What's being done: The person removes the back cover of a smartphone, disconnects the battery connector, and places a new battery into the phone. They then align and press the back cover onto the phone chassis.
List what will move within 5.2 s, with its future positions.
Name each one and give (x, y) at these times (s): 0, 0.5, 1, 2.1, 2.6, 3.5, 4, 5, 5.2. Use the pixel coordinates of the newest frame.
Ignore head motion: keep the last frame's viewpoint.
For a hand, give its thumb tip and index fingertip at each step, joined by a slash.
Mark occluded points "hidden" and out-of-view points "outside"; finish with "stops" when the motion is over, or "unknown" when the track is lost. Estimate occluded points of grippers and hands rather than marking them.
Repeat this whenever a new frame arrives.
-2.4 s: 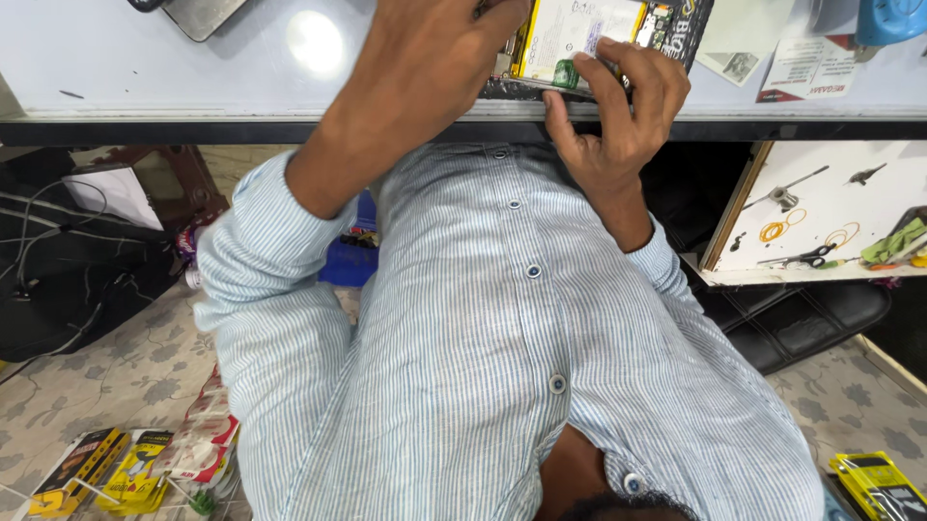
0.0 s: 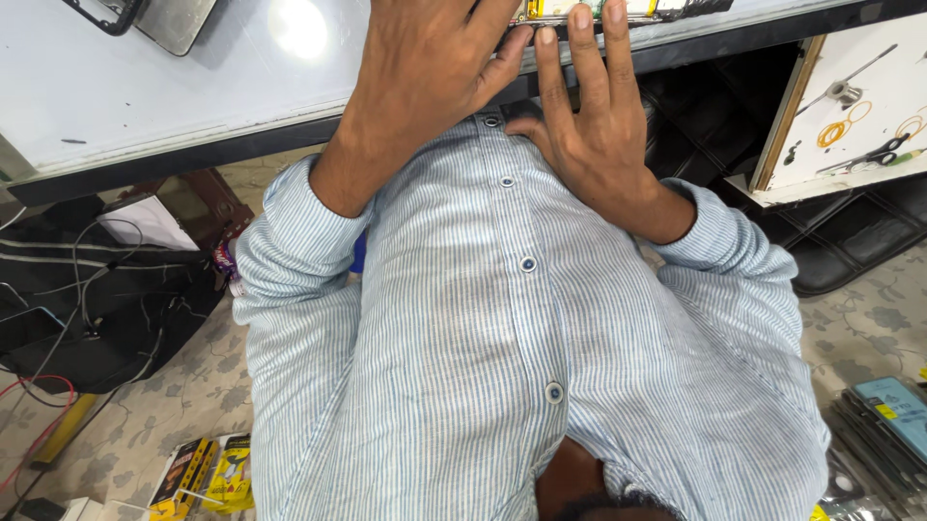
opened smartphone with exposed white and yellow battery: (558, 9) (558, 10) (565, 10) outside outside outside stops
right hand: (512, 131)/(546, 37) (511, 127)/(542, 40) (514, 129)/(544, 43) (499, 126)/(538, 55) (503, 133)/(537, 69) (500, 134)/(537, 57) (502, 122)/(535, 41) stops

